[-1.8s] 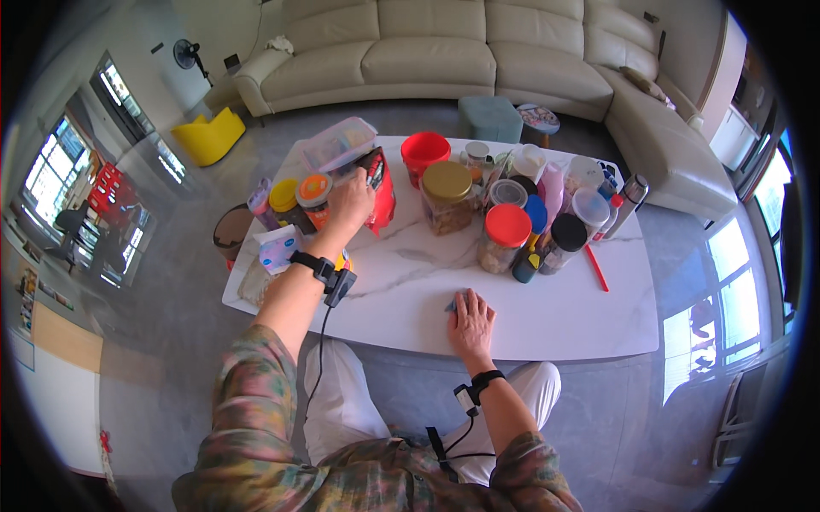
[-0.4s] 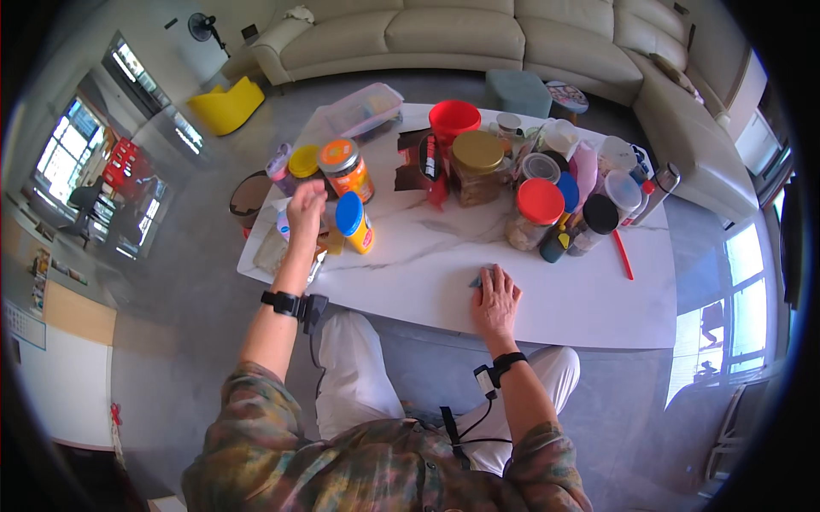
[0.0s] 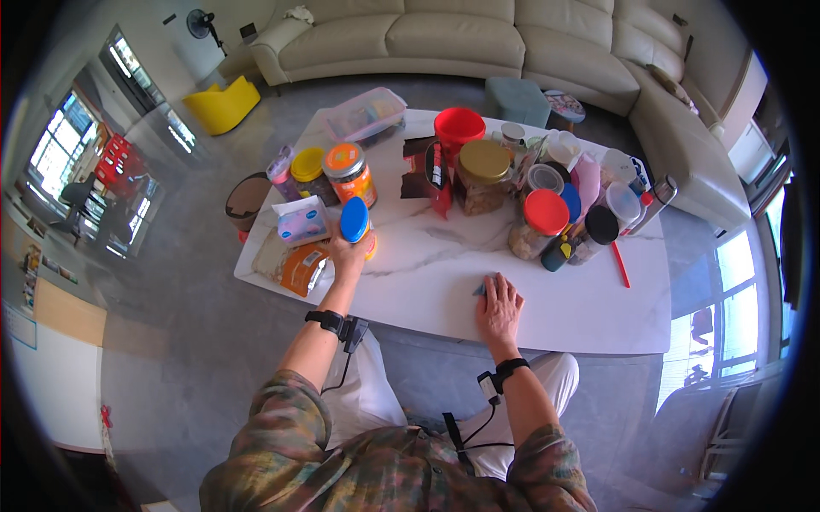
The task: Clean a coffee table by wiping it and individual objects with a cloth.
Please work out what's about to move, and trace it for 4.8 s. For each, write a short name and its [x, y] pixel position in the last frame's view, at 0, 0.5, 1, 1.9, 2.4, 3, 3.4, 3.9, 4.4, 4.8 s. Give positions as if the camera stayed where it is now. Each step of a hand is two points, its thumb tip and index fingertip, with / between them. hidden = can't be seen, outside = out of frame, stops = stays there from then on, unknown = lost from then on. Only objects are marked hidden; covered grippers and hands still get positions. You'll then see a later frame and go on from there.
yellow canister with blue oval lid: [357, 228] [420, 263] [456, 296] [480, 231] [497, 220] stops
blue-grey cleaning cloth: [484, 287] [494, 291] [480, 261] [463, 297] [472, 304] [496, 272] [471, 262] [391, 258] [434, 244] [420, 189]
left hand: [374, 232]/[352, 219] [430, 280]/[417, 253] [460, 312]/[450, 282] [492, 245]/[476, 228] [509, 232]/[493, 212] [403, 271]/[402, 263] [367, 277]/[364, 257] [363, 279]/[362, 259] [366, 282]/[366, 265] [368, 287]/[369, 271]
right hand: [485, 299]/[490, 278] [498, 296]/[496, 279] [481, 263]/[476, 255] [468, 303]/[473, 295] [472, 307]/[475, 294] [497, 288]/[501, 277] [457, 285]/[453, 264] [391, 283]/[380, 274] [419, 281]/[420, 253] [401, 222]/[408, 197]

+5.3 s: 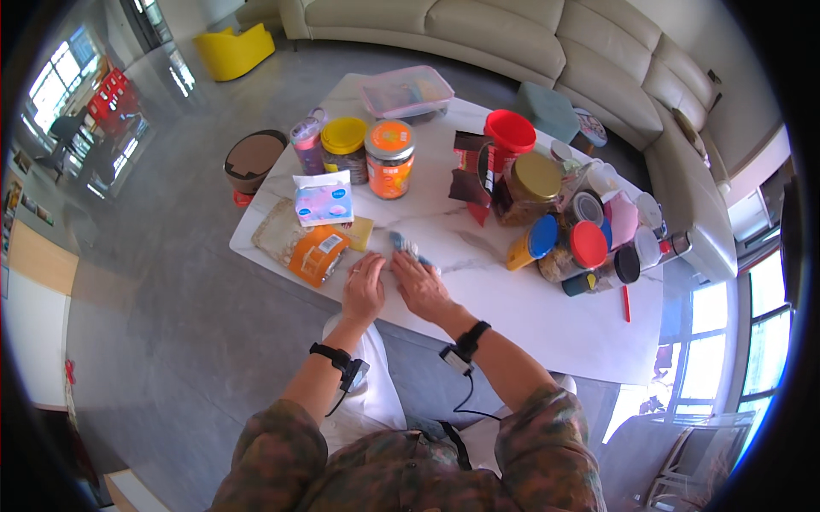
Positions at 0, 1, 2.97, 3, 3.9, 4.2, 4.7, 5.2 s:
blue-grey cleaning cloth: [407, 250] [528, 305] [588, 346] [588, 346] [626, 364] [578, 324] [475, 306] [612, 305]
left hand: [377, 277]/[382, 258] [375, 264]/[372, 249] [362, 262]/[368, 254] [361, 262]/[366, 253] [361, 260]/[366, 249] [361, 261]/[365, 249] [362, 265]/[362, 254] [376, 272]/[378, 258]
right hand: [403, 286]/[397, 262] [500, 336]/[519, 310] [575, 353]/[579, 342] [582, 354]/[586, 345] [626, 371]/[629, 368] [573, 332]/[578, 327] [482, 318]/[486, 310] [607, 314]/[613, 308]

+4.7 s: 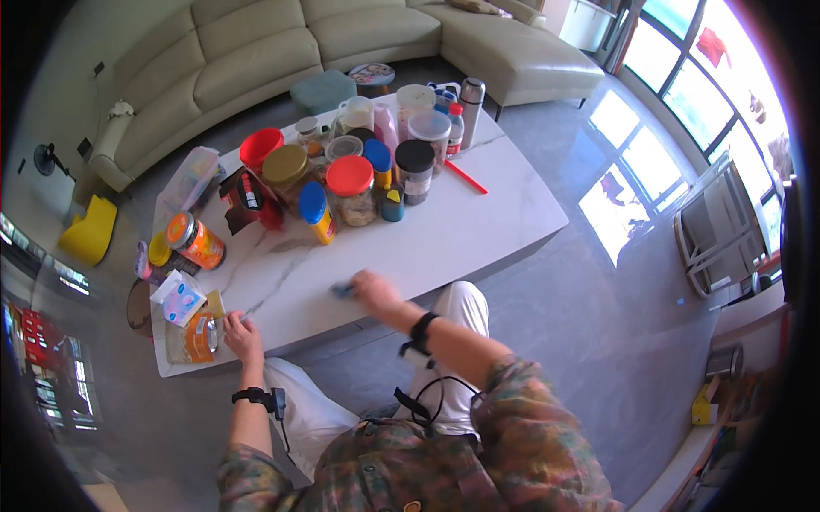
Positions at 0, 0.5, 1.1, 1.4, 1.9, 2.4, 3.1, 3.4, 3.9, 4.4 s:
blue-grey cleaning cloth: [345, 289] [471, 193] [328, 292] [345, 285] [349, 268] [311, 285] [311, 289] [322, 285] [320, 337] [341, 308]
orange jar with silver-rimmed lid: [196, 241] [196, 241] [196, 241] [196, 241] [196, 241] [196, 241] [207, 238] [235, 278] [260, 308] [273, 323]
left hand: [246, 322]/[239, 315] [256, 320]/[249, 309] [267, 296]/[265, 286] outside unknown
right hand: [358, 293]/[357, 285] [474, 204]/[475, 194] [339, 299]/[338, 292] [339, 279]/[334, 272] [342, 293]/[343, 265] [314, 321]/[308, 288] [319, 316]/[309, 295] [324, 290]/[319, 281] [306, 284]/[281, 295] [325, 291]/[324, 293]

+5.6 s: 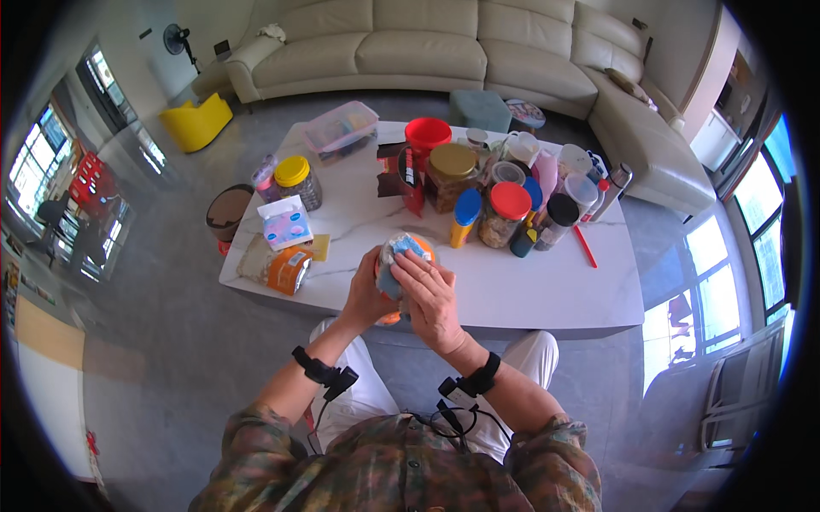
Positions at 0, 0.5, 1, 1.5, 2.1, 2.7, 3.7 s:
blue-grey cleaning cloth: [397, 266] [441, 292] [441, 291] [445, 293] [441, 294] [442, 295] hidden
orange jar with silver-rimmed lid: [405, 274] [425, 228] [440, 211] stops
clear jar with yellow lid: [297, 183] [297, 183] [297, 183] [297, 183] [302, 181] [360, 176] [370, 177]
left hand: [412, 294]/[386, 248] [436, 247]/[411, 209] [449, 232]/[425, 194] [389, 203]/[374, 187] [316, 180]/[291, 163] [374, 174]/[356, 152] [271, 229]/[269, 233]
right hand: [406, 294]/[397, 263] [425, 306]/[432, 279] [430, 309]/[436, 281] stops

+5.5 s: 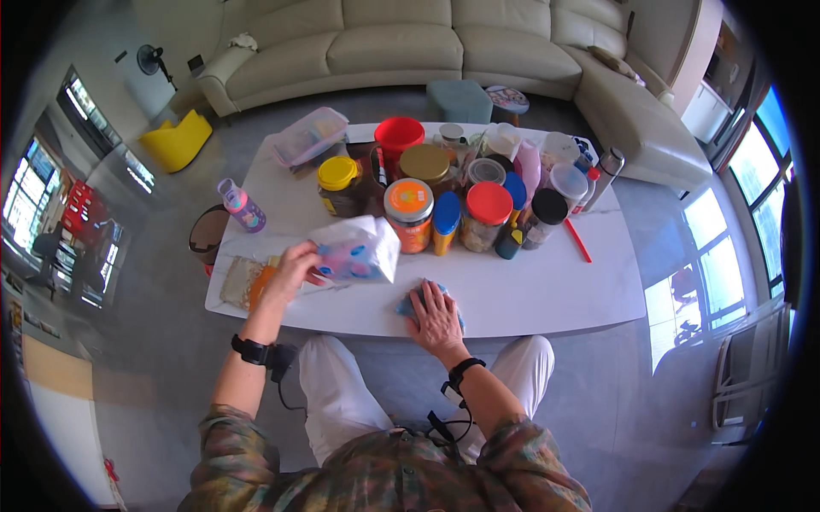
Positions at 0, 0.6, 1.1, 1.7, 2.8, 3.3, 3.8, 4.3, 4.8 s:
pink and blue tissue pack: [355, 252] [241, 161] [282, 163] [298, 151] [328, 150] [321, 168] stops
pink and purple water bottle: [242, 207] [242, 207] [242, 207] [242, 207] [242, 207] [242, 207] [242, 207] [238, 209] [322, 314]
left hand: [319, 254]/[325, 255] [226, 182]/[227, 184] [277, 181]/[278, 183] [290, 170]/[292, 173] [319, 168]/[316, 173] [323, 180]/[335, 188] [226, 194]/[213, 199] [248, 210]/[228, 209] [342, 332]/[319, 290]
right hand: [409, 319]/[415, 291] [410, 319]/[414, 291] [418, 321]/[421, 294] [418, 323]/[421, 294] [419, 324]/[421, 295] [418, 323]/[421, 295] [420, 322]/[422, 294] [419, 322]/[418, 294] [428, 292]/[430, 288]

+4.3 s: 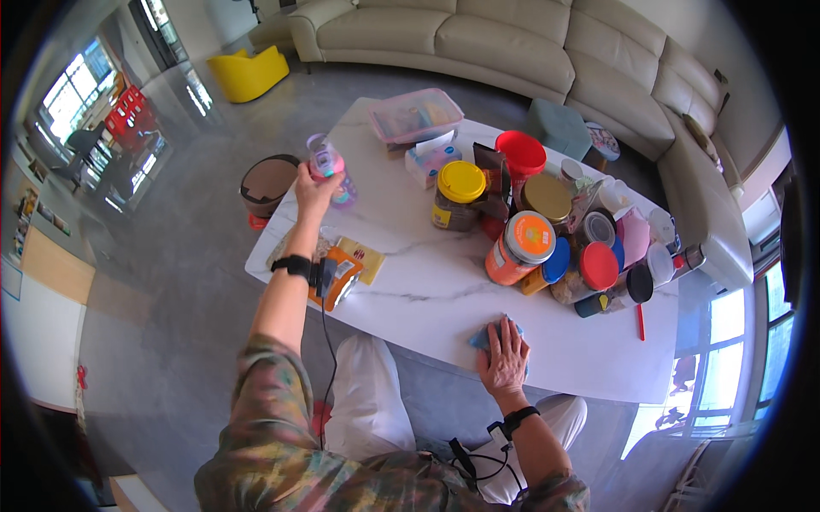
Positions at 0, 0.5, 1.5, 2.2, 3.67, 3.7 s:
blue-grey cleaning cloth: [495, 335] [500, 341] [509, 358] [524, 389] [502, 407] [503, 408]
pink and purple water bottle: [329, 170] [423, 333] [478, 375] [480, 382] [465, 394] [467, 396]
left hand: [338, 174]/[313, 164] [438, 364]/[422, 309] [488, 411]/[478, 372] [487, 413]/[488, 376] [458, 419]/[482, 390] [457, 421]/[482, 390]
right hand: [483, 353]/[494, 326] [507, 329]/[508, 324] [513, 372]/[500, 353] [525, 391]/[519, 367] [498, 398]/[503, 390] [500, 395]/[504, 387]

